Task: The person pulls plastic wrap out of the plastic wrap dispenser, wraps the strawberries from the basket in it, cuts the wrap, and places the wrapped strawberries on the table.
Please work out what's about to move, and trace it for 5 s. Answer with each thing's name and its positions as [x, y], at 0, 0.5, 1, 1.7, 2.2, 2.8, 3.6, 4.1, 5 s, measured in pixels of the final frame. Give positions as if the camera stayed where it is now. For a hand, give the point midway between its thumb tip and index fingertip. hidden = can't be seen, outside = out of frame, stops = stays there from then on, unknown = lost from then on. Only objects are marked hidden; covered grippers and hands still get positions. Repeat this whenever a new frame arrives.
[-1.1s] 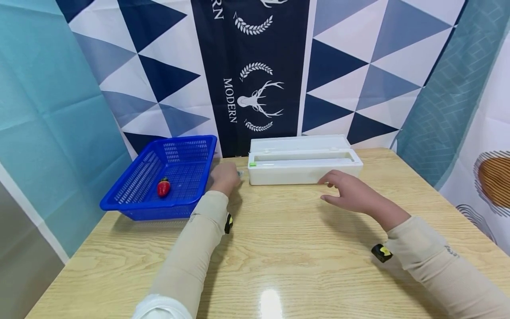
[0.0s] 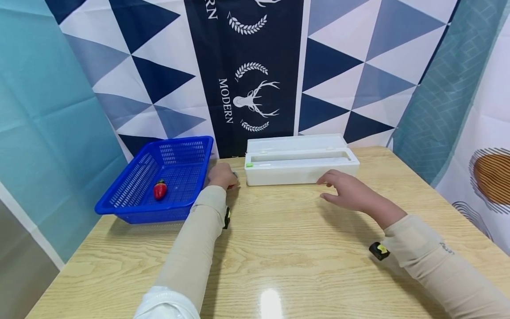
left hand: [241, 182] [252, 167] [269, 161] [273, 161] [276, 162] [270, 159] [262, 157] [261, 157] [262, 146]
right hand: [328, 190] [337, 175] [352, 154] [348, 155] [347, 152] [350, 152] [346, 148] [342, 154] [346, 142]

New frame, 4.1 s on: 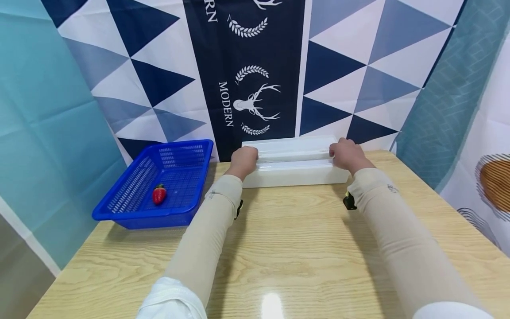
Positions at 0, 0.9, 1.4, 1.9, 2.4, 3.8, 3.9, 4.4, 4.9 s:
clear plastic wrap sheet: [294, 160] [296, 157] [296, 155] [297, 153] [296, 147] [297, 136] [296, 135] [297, 131] [298, 127]
left hand: [262, 161] [262, 150] [261, 146] [254, 144] [257, 135] [256, 116] [256, 115] [254, 107] [247, 105]
right hand: [344, 158] [349, 146] [351, 142] [354, 137] [355, 130] [360, 108] [361, 106] [364, 97] [365, 87]

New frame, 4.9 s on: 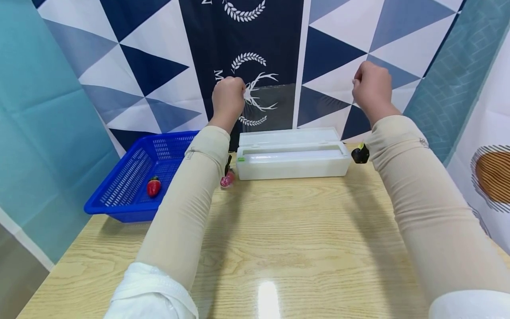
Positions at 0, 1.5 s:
clear plastic wrap sheet: [296, 119] [298, 106]
left hand: [244, 95] [246, 65]
right hand: [366, 77] [379, 49]

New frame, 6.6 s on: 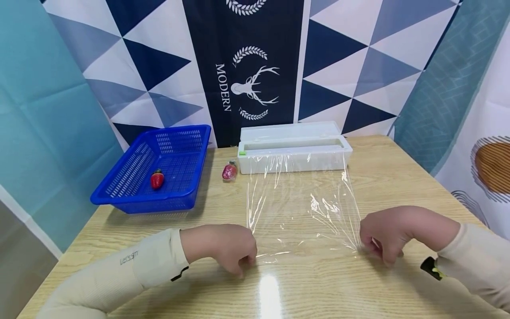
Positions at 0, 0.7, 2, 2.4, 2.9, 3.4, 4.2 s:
red strawberry with green leaves: [157, 180] [157, 180] [157, 180] [157, 180] hidden hidden [155, 144]
left hand: [248, 269] [250, 232] [179, 164] [175, 150] [164, 171] [166, 172] [168, 140]
right hand: [396, 255] [335, 221] [315, 216] [316, 215] [316, 217] stops

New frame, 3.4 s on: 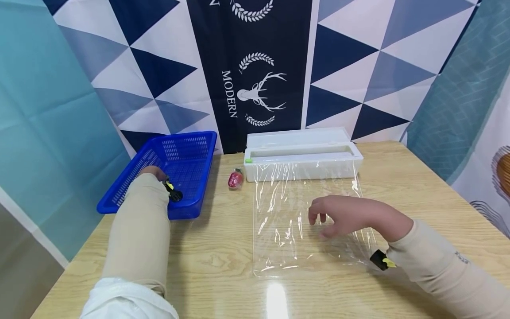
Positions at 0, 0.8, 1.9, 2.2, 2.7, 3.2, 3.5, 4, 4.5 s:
red strawberry with green leaves: hidden [160, 152] [206, 145] [216, 155] [231, 175] [258, 199] [274, 213] [300, 235] [319, 240]
left hand: [171, 178] [173, 146] [217, 144] [230, 154] [246, 176] [272, 200] [289, 214] [311, 236] [328, 241]
right hand: [326, 230] [328, 229] [331, 231] [331, 232] [332, 231] [335, 231] [338, 227] [348, 229] [351, 232]

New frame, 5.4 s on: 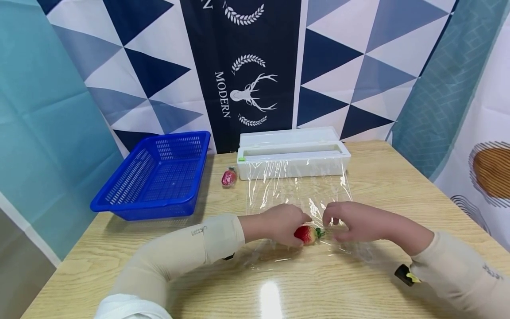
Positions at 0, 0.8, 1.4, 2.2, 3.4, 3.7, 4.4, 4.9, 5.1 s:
red strawberry with green leaves: [306, 235] [303, 235] [303, 235] [303, 235] [303, 235] [303, 235] [302, 233] [302, 230] [300, 224]
clear plastic wrap sheet: [300, 210] [300, 211] [300, 210] [299, 204] [300, 204] [300, 205] [299, 201] [299, 199] [297, 195]
left hand: [312, 233] [256, 267] [255, 261] [253, 234] [249, 237] [275, 240] [303, 236] [303, 227] [302, 219]
right hand: [339, 233] [377, 260] [374, 252] [367, 230] [376, 228] [346, 236] [322, 236] [317, 226] [318, 222]

